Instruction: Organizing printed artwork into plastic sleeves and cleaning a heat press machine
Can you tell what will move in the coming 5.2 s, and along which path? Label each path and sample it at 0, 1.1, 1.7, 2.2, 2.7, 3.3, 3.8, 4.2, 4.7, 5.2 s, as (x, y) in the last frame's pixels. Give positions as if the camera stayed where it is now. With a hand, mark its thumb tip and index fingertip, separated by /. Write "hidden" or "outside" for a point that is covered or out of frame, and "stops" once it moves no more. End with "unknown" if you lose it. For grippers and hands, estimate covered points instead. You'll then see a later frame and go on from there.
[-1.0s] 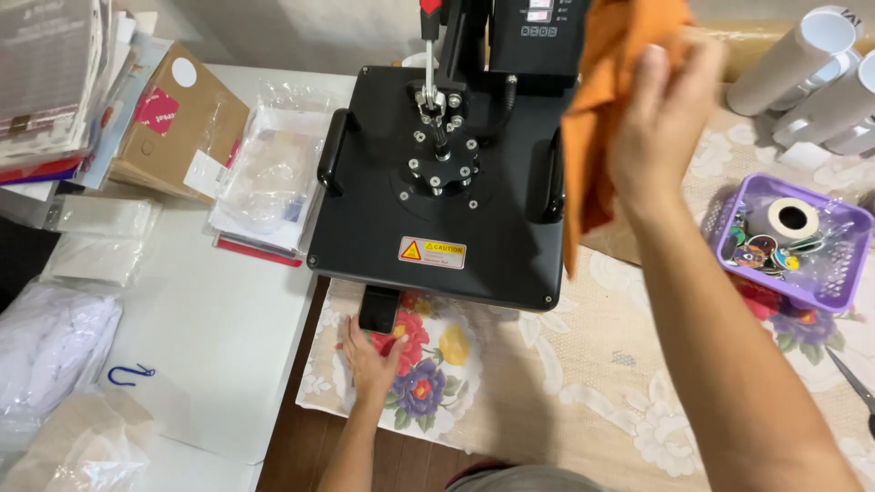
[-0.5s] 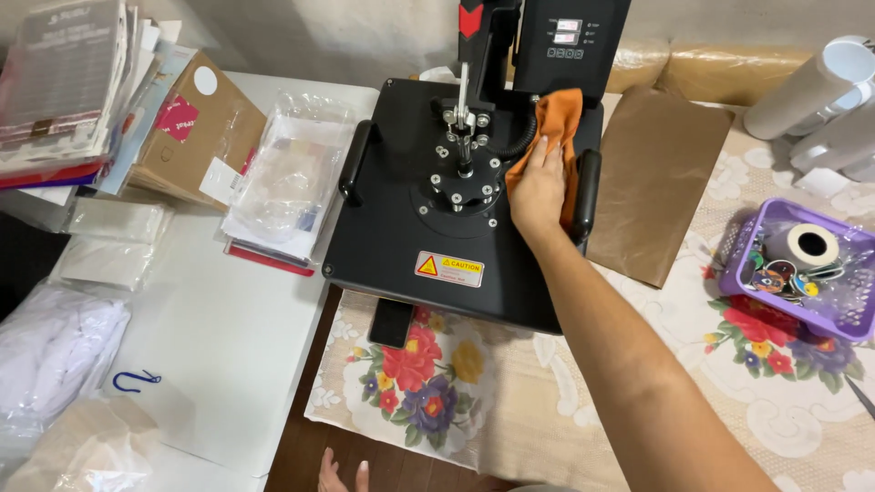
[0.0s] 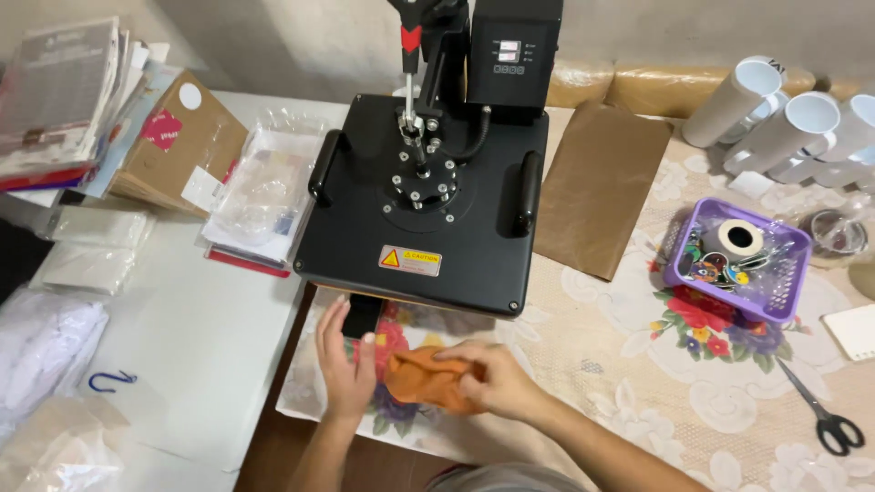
orange cleaning cloth: (429, 379) outside outside outside outside outside (444, 34) (440, 22) (472, 31) (485, 17)
left hand: (367, 337)/(351, 308) (335, 158)/(330, 160) stops
right hand: (471, 378)/(439, 355) (516, 21)/outside (427, 39)/(423, 19) (408, 48)/(385, 15) (453, 61)/(449, 45) outside (447, 67)/(449, 39) (441, 54)/(435, 39) (441, 78)/(433, 60) (457, 39)/(460, 20)

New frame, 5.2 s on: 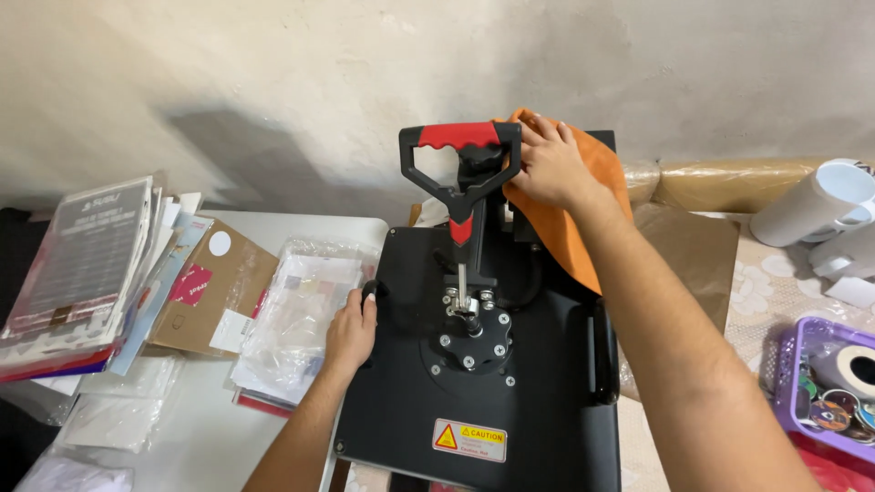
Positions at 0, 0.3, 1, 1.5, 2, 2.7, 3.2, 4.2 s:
orange cleaning cloth: (574, 202) (574, 210) (556, 203) (523, 300) (523, 300) (523, 300) (523, 300) (558, 305)
right hand: (505, 166)/(505, 144) (517, 190)/(517, 177) (557, 175)/(557, 180) (485, 170)/(486, 142) (453, 152)/(487, 137) (451, 158)/(489, 140) (476, 182)/(490, 150) (559, 336)/(561, 317)

